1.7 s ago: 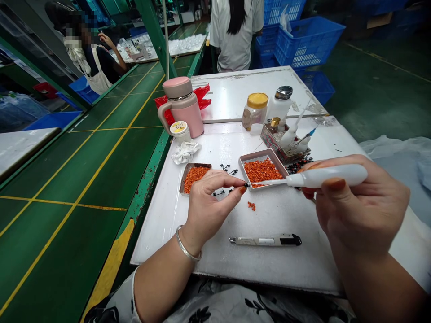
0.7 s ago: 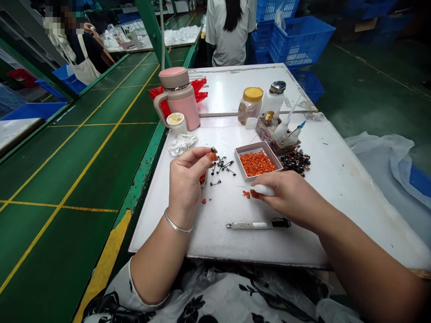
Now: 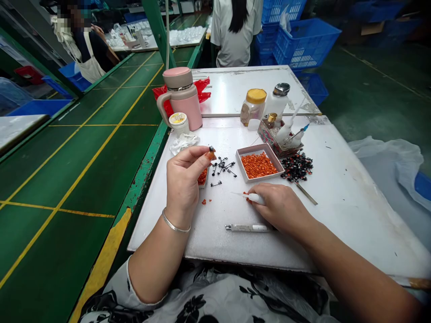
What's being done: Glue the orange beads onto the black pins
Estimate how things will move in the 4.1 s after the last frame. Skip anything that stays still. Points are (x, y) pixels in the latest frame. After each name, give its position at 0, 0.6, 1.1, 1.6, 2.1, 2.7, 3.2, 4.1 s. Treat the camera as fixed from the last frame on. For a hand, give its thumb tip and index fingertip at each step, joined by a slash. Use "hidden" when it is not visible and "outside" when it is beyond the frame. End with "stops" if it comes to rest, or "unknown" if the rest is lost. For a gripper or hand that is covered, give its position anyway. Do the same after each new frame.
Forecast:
white plastic glue bottle: (256, 198) (262, 194) (290, 170) (282, 173) (278, 176) (273, 177) (271, 177) (278, 184)
small black pin: (211, 150) (224, 157) (249, 179) stops
left hand: (214, 154)/(211, 149) (226, 161)/(222, 156) (248, 182)/(249, 181) (246, 182)/(251, 183) (247, 183)/(251, 183) stops
right hand: (252, 198)/(248, 198) (254, 195)/(253, 199) (265, 174)/(265, 182) (257, 178)/(258, 183) (255, 179)/(257, 186) (254, 180)/(255, 186) (251, 177)/(255, 186) (255, 180)/(253, 181)

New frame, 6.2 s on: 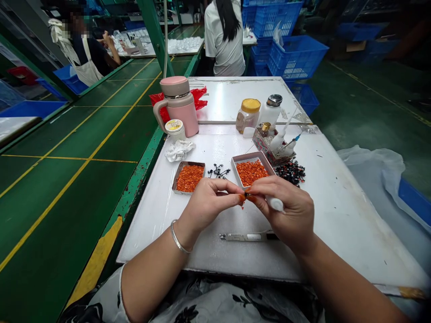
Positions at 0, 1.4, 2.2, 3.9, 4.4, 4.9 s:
white plastic glue bottle: (275, 204) (275, 199) (273, 198) hidden (285, 175) (295, 181)
small black pin: (245, 194) (247, 192) (246, 192) hidden (234, 179) (239, 182)
left hand: (246, 198)/(247, 199) (248, 195)/(247, 194) (252, 194)/(247, 194) (249, 195)/(246, 194) (234, 178)/(235, 181) (239, 183)/(239, 187)

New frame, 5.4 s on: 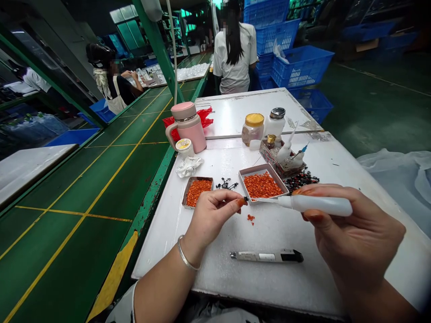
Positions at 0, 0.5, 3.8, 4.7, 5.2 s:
white plastic glue bottle: (317, 205) (318, 207) hidden (231, 223) (219, 222)
small black pin: (245, 199) (246, 199) (245, 199) (156, 164) (161, 169)
left hand: (245, 200)/(246, 205) (246, 200)/(246, 205) (246, 201)/(248, 203) (159, 166)/(160, 168) (162, 170)/(163, 169)

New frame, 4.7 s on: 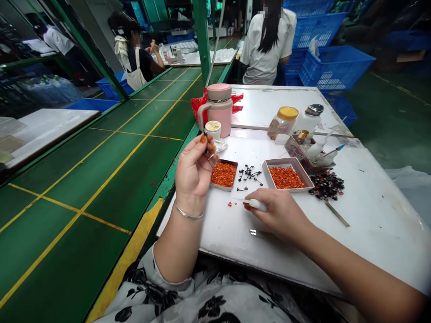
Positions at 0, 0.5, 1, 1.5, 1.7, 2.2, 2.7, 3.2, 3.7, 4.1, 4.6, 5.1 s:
white plastic glue bottle: (256, 205) (239, 203) (237, 206) (244, 200) (282, 181) (304, 175) (300, 177) (297, 178) (302, 176) (301, 182) (299, 183) (300, 189)
small black pin: (205, 134) (209, 139) (220, 144) (227, 148) (249, 160) (272, 180) stops
left hand: (208, 137)/(208, 139) (210, 140)/(210, 140) (226, 148)/(221, 152) (234, 150)/(227, 159) (253, 160)/(249, 165) (273, 177)/(272, 185) (268, 180)/(271, 185) (264, 180)/(268, 184) (265, 178)/(269, 184) stops
right hand: (251, 205)/(246, 207) (244, 204)/(238, 204) (244, 205)/(237, 206) (247, 199)/(241, 200) (265, 179)/(263, 187) (283, 176)/(278, 183) (279, 178)/(279, 186) (277, 178)/(279, 187) (280, 175)/(278, 182) (277, 177)/(272, 181) (275, 177)/(271, 184) (279, 180)/(274, 177)

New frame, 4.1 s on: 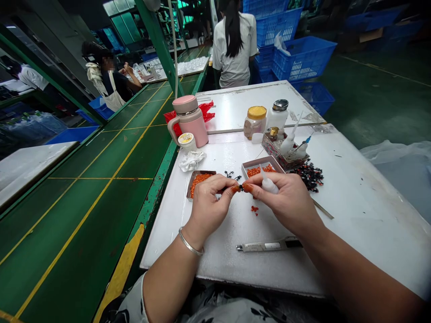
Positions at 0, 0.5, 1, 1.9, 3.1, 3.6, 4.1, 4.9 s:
white plastic glue bottle: (269, 186) (267, 187) (266, 195) (269, 196) (271, 194) (274, 189) stops
small black pin: (240, 188) (240, 187) (239, 187) (240, 190) (240, 188) (237, 182) (225, 175) (234, 179)
left hand: (237, 186)/(241, 191) (236, 186)/(242, 191) (239, 186)/(243, 191) (244, 192)/(244, 193) (242, 186)/(245, 188) (237, 183)/(238, 183) (225, 177)/(226, 176) (233, 182)/(234, 181)
right hand: (244, 184)/(243, 189) (244, 185)/(243, 191) (246, 188)/(240, 186) (248, 189)/(240, 187) (245, 189)/(244, 184) (247, 183)/(247, 181) stops

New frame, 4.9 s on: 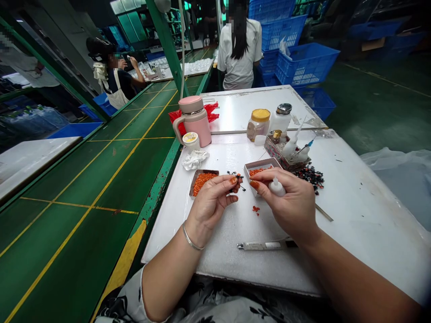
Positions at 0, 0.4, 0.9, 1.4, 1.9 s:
small black pin: (238, 179) (247, 186) stops
left hand: (237, 181)/(238, 180) (248, 186)/(249, 187) stops

